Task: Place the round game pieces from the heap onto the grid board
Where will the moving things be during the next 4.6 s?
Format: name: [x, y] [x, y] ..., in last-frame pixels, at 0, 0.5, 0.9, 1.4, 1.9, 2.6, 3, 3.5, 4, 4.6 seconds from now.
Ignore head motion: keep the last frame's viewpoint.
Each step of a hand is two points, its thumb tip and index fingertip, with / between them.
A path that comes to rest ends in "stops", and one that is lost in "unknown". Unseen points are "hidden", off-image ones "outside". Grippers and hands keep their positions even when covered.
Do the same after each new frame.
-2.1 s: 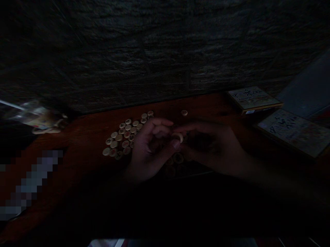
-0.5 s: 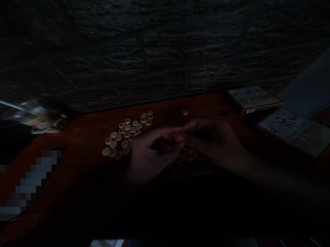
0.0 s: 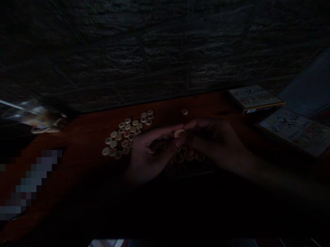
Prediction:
round wooden game piece with black character: [180, 134] [181, 136] [179, 135] [181, 135] [178, 131] [178, 135] [182, 137] [181, 140] hidden hidden
left hand: [183, 143]/[187, 127] [180, 143]/[186, 128] [182, 142]/[185, 128] [178, 135]/[184, 128] [176, 130]/[175, 129] [176, 131]/[181, 131] [183, 134]/[182, 136] [182, 137]/[175, 126] [167, 125]/[171, 125] [168, 129]/[173, 128]
right hand: [175, 143]/[178, 137] [174, 144]/[178, 138] [175, 145]/[180, 139] [177, 150]/[179, 139] [180, 142]/[176, 131] [181, 145]/[174, 130] [181, 146]/[180, 134] [183, 148]/[178, 137] [186, 170]/[177, 167] [189, 172]/[180, 166]

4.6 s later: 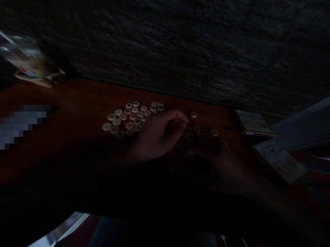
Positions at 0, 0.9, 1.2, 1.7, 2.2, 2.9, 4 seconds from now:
round wooden game piece with red character: [197, 129] [197, 129] [197, 129] [203, 124] [209, 117] [202, 129] [192, 127]
left hand: [184, 125]/[188, 125] [170, 110]/[176, 110] [166, 106]/[170, 107] [170, 117]/[177, 119] [175, 119]/[179, 122] [186, 131]/[188, 125] [187, 131]/[191, 126]
right hand: [188, 170]/[183, 162] [226, 115]/[222, 121] [207, 128]/[198, 121] [202, 134]/[193, 130] [208, 120]/[207, 117] [200, 130]/[200, 125] [192, 134]/[187, 128]

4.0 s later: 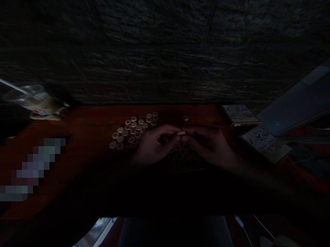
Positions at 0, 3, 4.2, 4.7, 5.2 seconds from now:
round wooden game piece with red character: [181, 133] [187, 160] [176, 117] [173, 112] [178, 118]
left hand: [178, 137]/[180, 132] [179, 147]/[184, 147] [179, 115]/[179, 113] [176, 112]/[177, 110] [181, 116]/[181, 115]
right hand: [182, 139]/[177, 134] [211, 180]/[200, 182] [188, 117]/[183, 120] [186, 118]/[184, 124] [187, 122]/[184, 129]

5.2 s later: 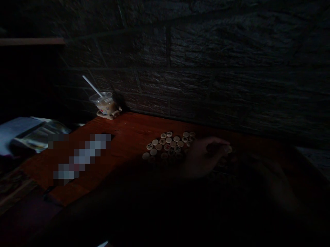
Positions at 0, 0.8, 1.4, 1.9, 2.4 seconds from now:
round wooden game piece with red character: [228, 149] [223, 142] [225, 145] [234, 155] [233, 155]
left hand: [234, 147]/[232, 145] [226, 141]/[224, 138] [229, 145]/[227, 141] [237, 154]/[236, 150] [239, 156]/[237, 152]
right hand: [241, 157]/[234, 165] [241, 169]/[224, 161] [239, 163]/[226, 161] [233, 154]/[232, 162] [236, 153]/[231, 161]

